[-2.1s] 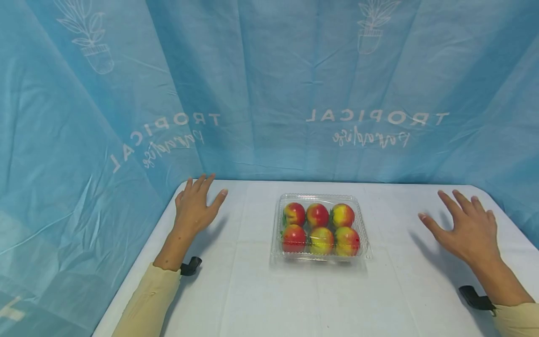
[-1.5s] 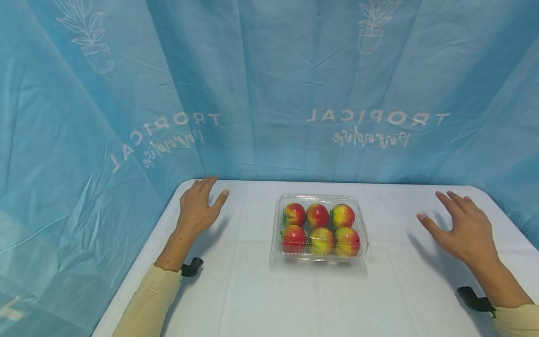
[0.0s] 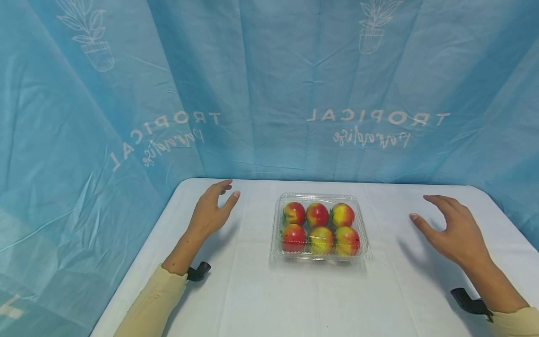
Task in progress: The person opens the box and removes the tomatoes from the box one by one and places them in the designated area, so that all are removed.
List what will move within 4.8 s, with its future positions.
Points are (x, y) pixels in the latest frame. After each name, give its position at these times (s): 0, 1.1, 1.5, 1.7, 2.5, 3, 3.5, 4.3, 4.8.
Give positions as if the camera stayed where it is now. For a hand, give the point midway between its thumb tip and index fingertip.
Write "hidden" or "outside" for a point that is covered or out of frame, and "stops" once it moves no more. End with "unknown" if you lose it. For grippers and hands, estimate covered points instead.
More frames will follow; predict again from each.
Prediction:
left hand: (230, 187) (244, 192) (247, 194) (249, 196) (257, 200) (261, 204) (265, 208) (267, 214) (269, 218)
right hand: (411, 206) (401, 208) (396, 210) (394, 211) (384, 216) (380, 218) (375, 221) (365, 227) (362, 229)

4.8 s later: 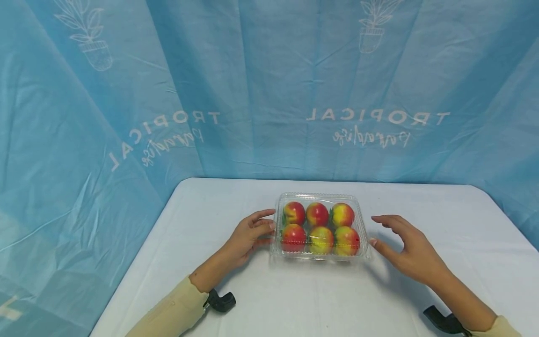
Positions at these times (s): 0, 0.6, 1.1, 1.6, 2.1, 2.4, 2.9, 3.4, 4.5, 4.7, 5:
right hand: (362, 229) (360, 231) (362, 237) (360, 238) (363, 246) (365, 254) (365, 255) (367, 249) (361, 257) stops

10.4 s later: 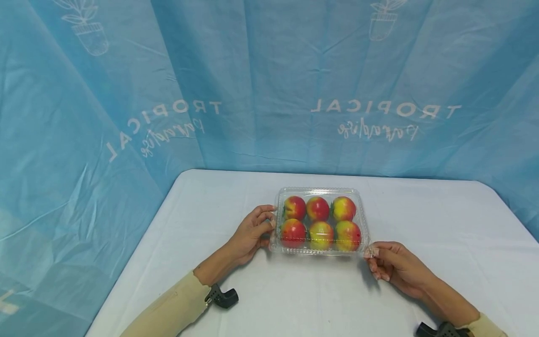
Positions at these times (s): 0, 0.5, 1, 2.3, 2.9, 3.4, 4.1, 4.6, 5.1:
right hand: (361, 254) (361, 253) (364, 254) (361, 257) (361, 258) (361, 259) (359, 256) (364, 250) (367, 237)

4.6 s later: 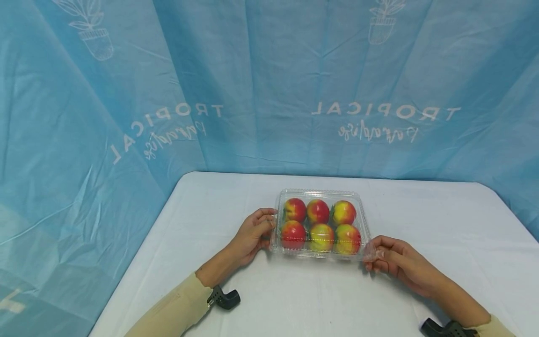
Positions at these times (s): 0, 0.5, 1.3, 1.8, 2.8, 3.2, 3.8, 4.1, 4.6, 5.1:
left hand: (270, 217) (270, 217) (270, 214) (269, 211) (267, 207) (268, 211) (268, 224) (269, 224) (269, 221) (269, 218)
right hand: (365, 251) (368, 238) (366, 235) (363, 237) stops

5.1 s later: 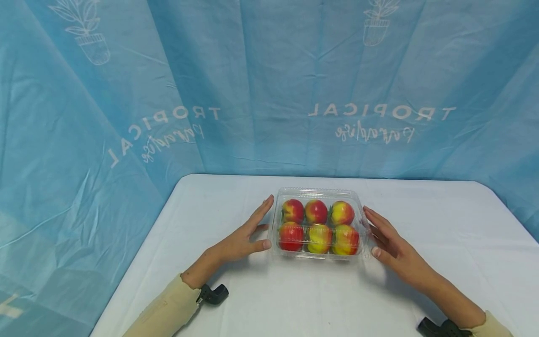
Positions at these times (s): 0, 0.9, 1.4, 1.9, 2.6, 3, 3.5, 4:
left hand: (267, 219) (263, 205) (261, 198) (261, 194) (264, 189) stops
right hand: (362, 231) (366, 216) (366, 206) (365, 200) (361, 192) stops

